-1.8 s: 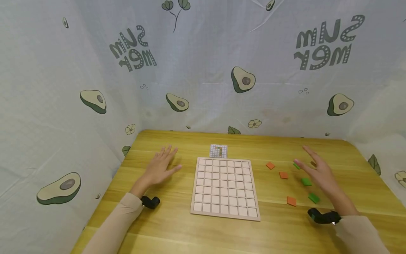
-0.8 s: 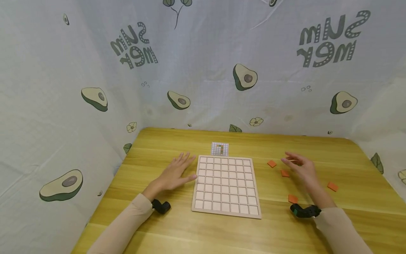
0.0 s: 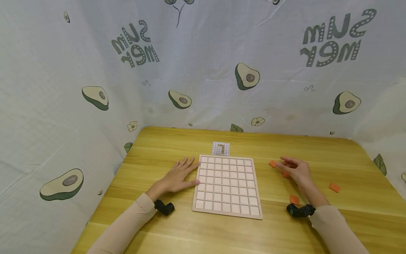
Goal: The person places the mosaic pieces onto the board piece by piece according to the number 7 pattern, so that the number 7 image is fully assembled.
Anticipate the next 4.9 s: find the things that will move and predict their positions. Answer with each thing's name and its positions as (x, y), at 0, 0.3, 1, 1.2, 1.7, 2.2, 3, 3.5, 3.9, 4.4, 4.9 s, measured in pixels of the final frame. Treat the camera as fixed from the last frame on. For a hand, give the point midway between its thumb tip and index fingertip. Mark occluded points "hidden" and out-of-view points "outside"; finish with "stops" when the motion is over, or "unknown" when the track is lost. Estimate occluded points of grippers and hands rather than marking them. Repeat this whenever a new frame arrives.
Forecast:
orange square mosaic tile: (273, 164) (273, 164) (273, 164) (273, 163) (273, 163) (273, 163) (276, 158) (271, 155) (263, 154) (253, 154) (239, 156)
right hand: (288, 161) (287, 163) (284, 166) (284, 166) (284, 167) (284, 166) (287, 161) (282, 158) (274, 156) (263, 157) (250, 159)

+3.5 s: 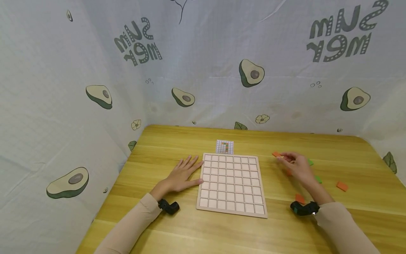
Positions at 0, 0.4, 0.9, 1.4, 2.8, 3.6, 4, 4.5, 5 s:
orange square mosaic tile: (276, 154) (268, 153) (257, 153) (244, 154) (224, 160) (223, 163) stops
right hand: (288, 157) (279, 155) (268, 156) (255, 157) (234, 162) (233, 165) stops

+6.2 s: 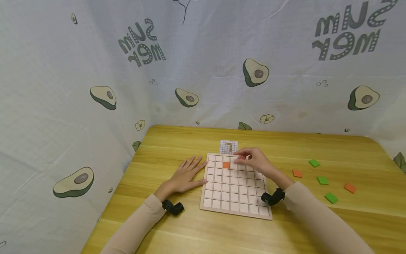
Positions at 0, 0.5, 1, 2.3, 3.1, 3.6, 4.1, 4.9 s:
right hand: (242, 159) (259, 158) (278, 163) (333, 184) (344, 195) (345, 198) (343, 201) (345, 201)

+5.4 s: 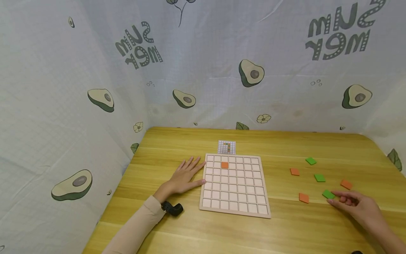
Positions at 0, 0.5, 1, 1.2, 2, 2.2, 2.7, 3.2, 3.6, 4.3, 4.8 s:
green square mosaic tile: (329, 195) (328, 195) (329, 193) (329, 192) (323, 180) (321, 180) (312, 176) (303, 171) (296, 166) (281, 160) (269, 156)
right hand: (342, 197) (341, 197) (342, 195) (342, 193) (336, 183) (333, 182) (323, 178) (315, 173) (308, 168) (292, 161) (279, 158)

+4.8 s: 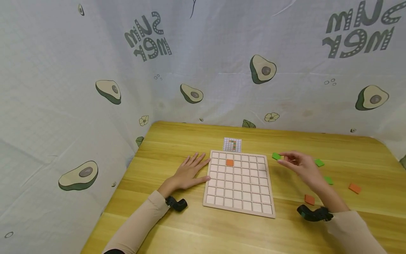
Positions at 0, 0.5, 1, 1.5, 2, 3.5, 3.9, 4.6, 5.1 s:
green square mosaic tile: (277, 156) (266, 154) (255, 154) (247, 157) (241, 159) (238, 163) stops
right hand: (288, 158) (277, 157) (266, 157) (258, 160) (252, 162) (248, 164) stops

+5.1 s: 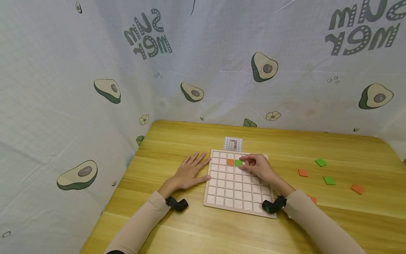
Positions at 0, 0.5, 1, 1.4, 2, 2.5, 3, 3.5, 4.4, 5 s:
right hand: (248, 164) (253, 158) (269, 151) (281, 151) (301, 157) (314, 166) (315, 168) (316, 170) (315, 174) (314, 175)

